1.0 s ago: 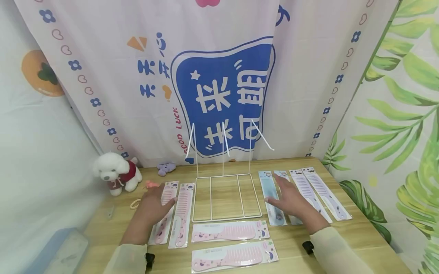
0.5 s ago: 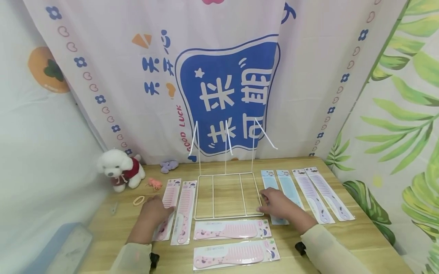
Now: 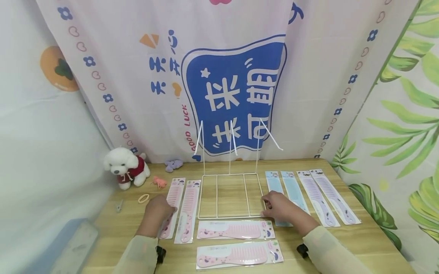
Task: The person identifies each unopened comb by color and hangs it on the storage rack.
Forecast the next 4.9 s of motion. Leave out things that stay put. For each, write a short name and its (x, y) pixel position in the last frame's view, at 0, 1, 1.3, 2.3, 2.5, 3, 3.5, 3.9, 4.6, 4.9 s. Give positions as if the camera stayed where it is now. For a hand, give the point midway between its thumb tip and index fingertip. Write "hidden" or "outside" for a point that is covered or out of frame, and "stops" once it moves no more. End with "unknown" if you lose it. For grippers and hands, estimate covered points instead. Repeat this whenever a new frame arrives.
pink comb in packaging: (172, 207) (173, 207) (173, 207) (170, 183) (173, 181) (183, 182) (184, 181) (191, 169) (202, 152) (204, 150)
left hand: (165, 207) (162, 210) (162, 210) (158, 183) (162, 184) (170, 184) (172, 183) (178, 172) (190, 157) (195, 155)

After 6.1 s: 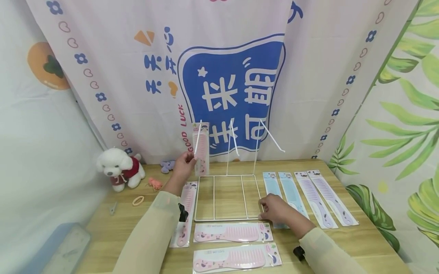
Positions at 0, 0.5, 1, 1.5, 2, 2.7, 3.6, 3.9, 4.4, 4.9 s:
pink comb in packaging: (187, 212) (187, 212) (187, 212) (177, 216) (169, 215) (174, 190) (185, 185) (187, 180) (194, 160) (200, 153)
left hand: (191, 157) (190, 157) (184, 187) (168, 208) (160, 210) (162, 189) (172, 183) (174, 180) (181, 160) (189, 159)

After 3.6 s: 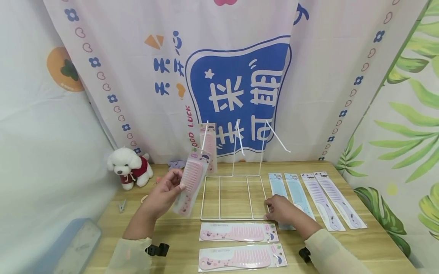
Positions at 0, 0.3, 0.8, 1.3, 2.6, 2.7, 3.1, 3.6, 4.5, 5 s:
pink comb in packaging: (191, 183) (194, 179) (201, 160) (207, 152) (210, 149) stops
pink comb in packaging: (243, 257) (243, 257) (243, 257) (243, 257) (243, 257) (243, 257) (243, 257) (241, 257) (240, 259) (239, 245)
left hand: (179, 181) (181, 178) (188, 160) (196, 159) unknown

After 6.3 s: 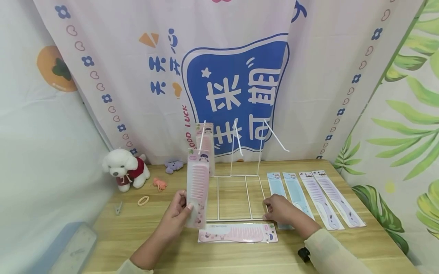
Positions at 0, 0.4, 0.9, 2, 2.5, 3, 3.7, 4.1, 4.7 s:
pink comb in packaging: (198, 190) (198, 180) (201, 166) (205, 155) (206, 154) stops
left hand: (186, 200) (186, 191) (187, 176) (192, 171) (192, 171) (189, 179) (222, 232) (219, 234) (217, 236)

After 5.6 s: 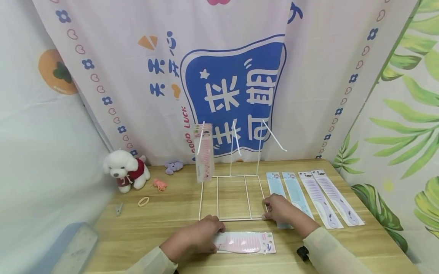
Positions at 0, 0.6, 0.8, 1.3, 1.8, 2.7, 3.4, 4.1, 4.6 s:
pink comb in packaging: (236, 243) (235, 243) (235, 235) (209, 197) (201, 187) (202, 178) (204, 167) (205, 160) (204, 158)
left hand: (215, 241) (212, 241) (213, 232) (198, 203) (193, 195) (193, 186) (194, 174) (195, 173) (192, 176)

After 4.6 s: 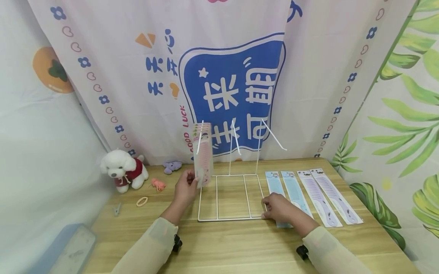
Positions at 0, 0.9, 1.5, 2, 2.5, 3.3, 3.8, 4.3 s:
left hand: (191, 176) (198, 207) (198, 210) stops
right hand: (258, 213) (258, 213) (259, 212) (257, 209) (307, 186) (337, 199) (338, 205) (342, 196)

